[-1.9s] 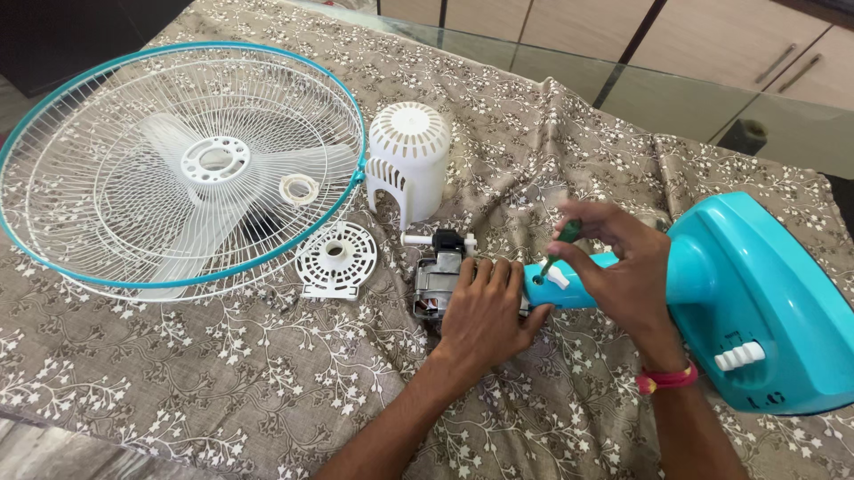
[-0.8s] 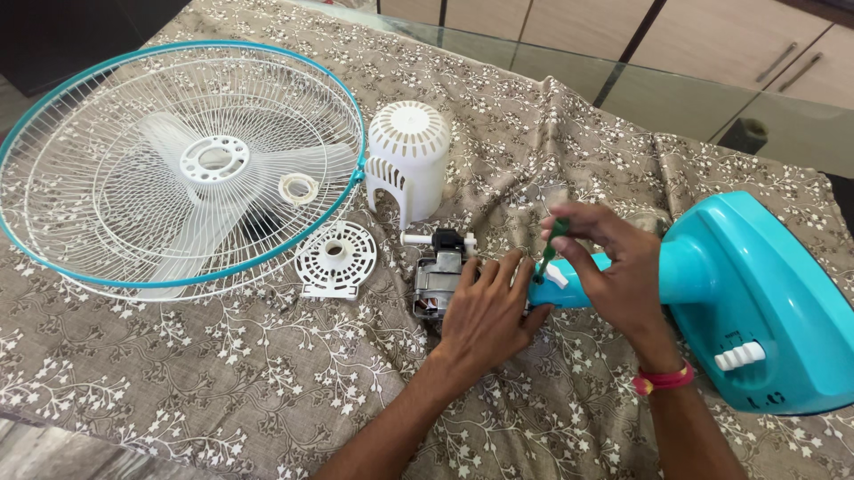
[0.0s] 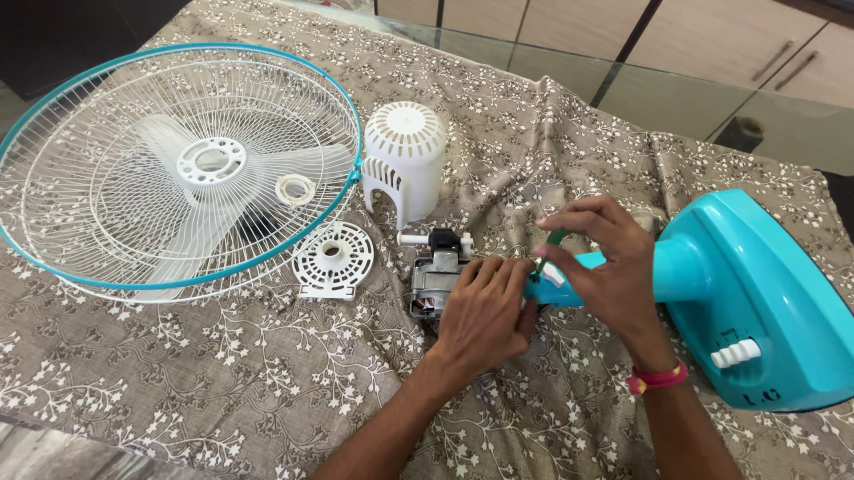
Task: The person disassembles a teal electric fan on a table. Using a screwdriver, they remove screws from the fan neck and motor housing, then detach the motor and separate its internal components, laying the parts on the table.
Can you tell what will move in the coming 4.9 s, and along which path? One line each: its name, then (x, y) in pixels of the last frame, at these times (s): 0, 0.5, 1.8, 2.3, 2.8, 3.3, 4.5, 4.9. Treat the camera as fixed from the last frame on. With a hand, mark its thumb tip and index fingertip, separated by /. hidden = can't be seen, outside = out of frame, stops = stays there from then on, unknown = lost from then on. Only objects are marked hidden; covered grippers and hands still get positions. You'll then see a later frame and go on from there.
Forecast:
green-handled screwdriver: (550, 247) (545, 247) (520, 240) (505, 221) (478, 228) hidden (497, 226) (498, 224)
left hand: (527, 303)/(522, 265) (533, 310)/(549, 254) (520, 272)/(542, 253) (509, 262)/(486, 188) (509, 248)/(518, 238) (484, 232)/(488, 227) (522, 229)/(504, 222) (517, 228)/(507, 213)
right hand: (540, 248)/(546, 219) (547, 245)/(533, 215) (554, 298)/(544, 295) (550, 316)/(545, 296) (551, 316)/(546, 296) (546, 314)/(538, 293) (551, 317)/(542, 288) (548, 309)/(540, 291)

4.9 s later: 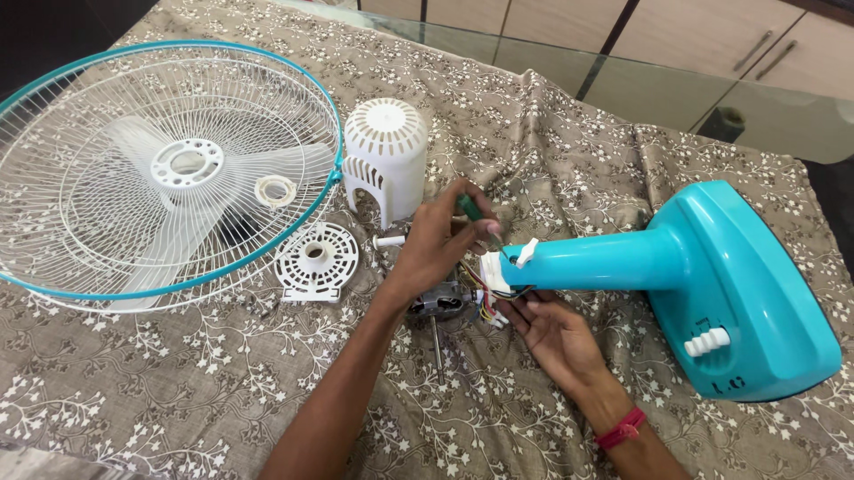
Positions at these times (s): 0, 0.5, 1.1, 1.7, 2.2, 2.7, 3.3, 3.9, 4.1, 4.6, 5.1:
green-handled screwdriver: (479, 219) (490, 225) (499, 222) (503, 228) (508, 226) (507, 236) (513, 232) (517, 370) stops
left hand: (496, 224)/(485, 208) (508, 232)/(496, 210) (522, 228)/(503, 214) (530, 245)/(515, 199) (528, 236)/(526, 202) (510, 213)/(523, 170) (511, 220)/(526, 176) (497, 266)/(554, 248) (509, 260)/(538, 229) (510, 259)/(525, 233) (499, 272)/(497, 234)
right hand: (531, 303)/(522, 285) (533, 301)/(525, 290) (536, 303)/(521, 281) (536, 306)/(520, 277) (536, 307)/(522, 276) (538, 306)/(526, 278) (537, 304)/(523, 278) (539, 306)/(522, 276) (528, 313)/(517, 279) (513, 326)/(513, 281) (513, 327)/(507, 285)

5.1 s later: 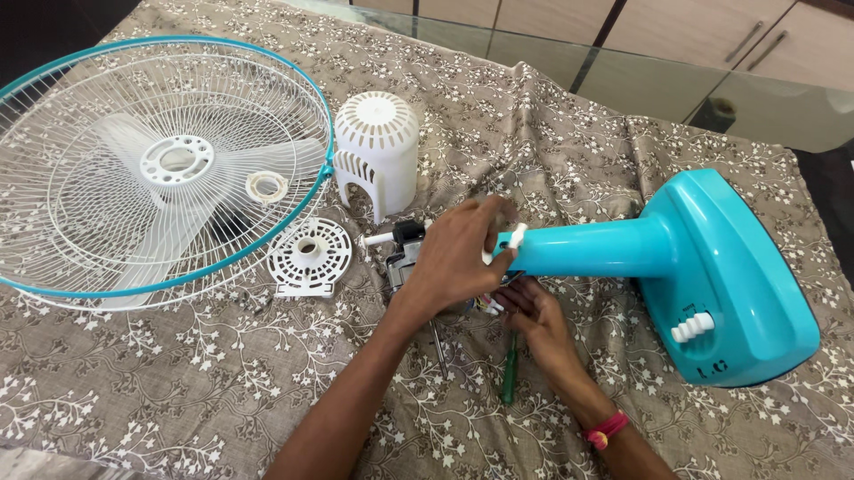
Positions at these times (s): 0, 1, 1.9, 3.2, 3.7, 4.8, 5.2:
left hand: (493, 265)/(491, 228) (513, 281)/(529, 204) (501, 274)/(498, 233) (496, 262)/(499, 216) (493, 248)/(491, 232) (500, 257)/(512, 211) (492, 260)/(510, 223)
right hand: (508, 320)/(501, 279) (509, 321)/(501, 280) (526, 275)/(523, 253) (521, 251)/(521, 233) (532, 242)/(526, 230) (513, 253)/(527, 225) (531, 232)/(549, 220)

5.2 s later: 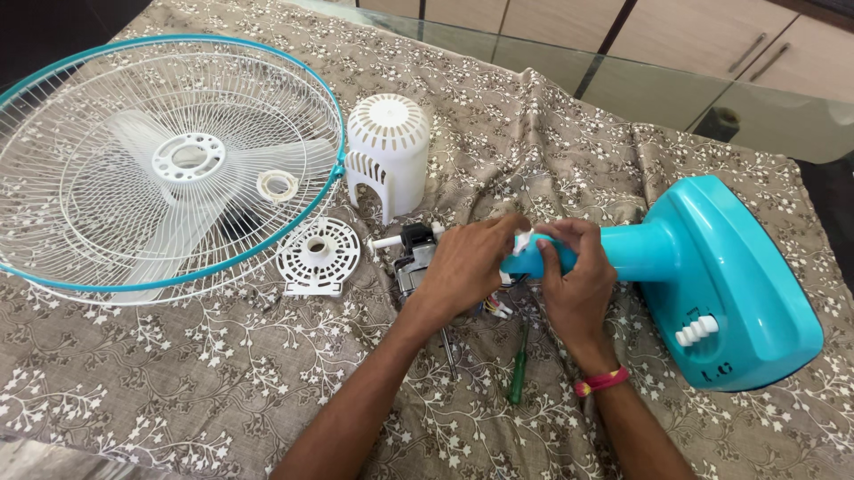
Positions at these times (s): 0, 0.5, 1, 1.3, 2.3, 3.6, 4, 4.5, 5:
white plastic wing knob: (522, 243) (529, 238) (526, 239) (526, 240) (528, 242) (547, 244) (532, 252) (501, 377) (501, 377)
left hand: (501, 263)/(520, 227) (505, 262)/(528, 193) (494, 265)/(523, 226) (511, 263)/(529, 209) (509, 264)/(527, 203) (496, 257)/(513, 230) (517, 271)/(535, 228) (473, 286)/(480, 283) (504, 375)/(488, 348)
right hand: (541, 237)/(560, 225) (523, 262)/(541, 226) (548, 243)/(554, 234) (520, 259)/(537, 232) (530, 252)/(547, 227) (537, 244)/(550, 227) (529, 253)/(538, 241) (506, 266)/(505, 269) (513, 265)/(510, 270)

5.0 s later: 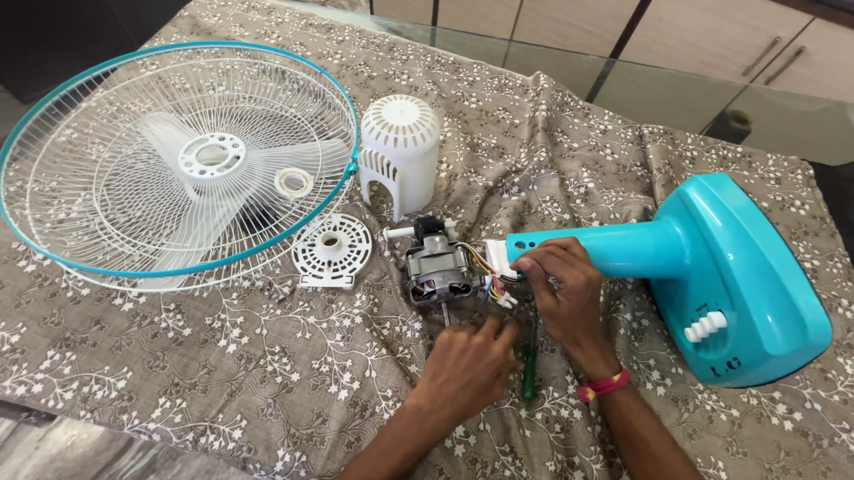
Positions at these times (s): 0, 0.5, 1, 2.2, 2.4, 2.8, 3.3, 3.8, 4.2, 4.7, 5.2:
white plastic wing knob: (507, 349) (507, 349) (526, 377) hidden hidden hidden (259, 304) (239, 309) (227, 314) stops
small dark metal bolt: hidden hidden hidden hidden hidden hidden (264, 288) (252, 296) (242, 302) stops
left hand: (513, 367)/(498, 341) (449, 330)/(463, 319) (502, 398)/(538, 369) (296, 319)/(313, 303) (262, 313)/(278, 294) (276, 306)/(286, 296) (288, 306)/(254, 294) (249, 315)/(242, 299) (245, 322)/(214, 296) (381, 285)/(366, 265) (392, 280)/(386, 264)

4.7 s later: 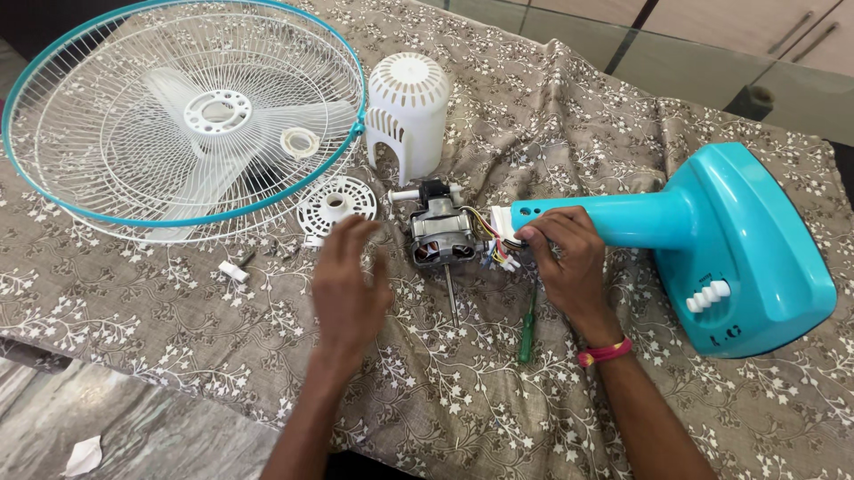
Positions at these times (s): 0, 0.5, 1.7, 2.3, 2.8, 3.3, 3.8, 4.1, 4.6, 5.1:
green-handled screwdriver: (528, 320) (528, 320) (536, 326) (551, 296) (551, 171) (546, 161) (541, 160) (541, 163) (547, 172) (550, 174)
left hand: (386, 245)/(372, 225) (397, 240)/(391, 224) (489, 266)/(502, 212) (513, 253)/(510, 222) (500, 253)/(511, 223) (493, 256)/(505, 224) (497, 267)/(512, 219) (497, 264)/(512, 221) (502, 261)/(510, 246) (500, 266)/(510, 248)
right hand: (524, 227)/(523, 232) (524, 225)/(523, 231) (542, 312)/(514, 307) (554, 314)/(554, 294) (551, 189)/(582, 127) (540, 182)/(567, 125) (531, 178)/(555, 125) (532, 178)/(552, 127) (536, 186)/(561, 132) (538, 183)/(557, 142)

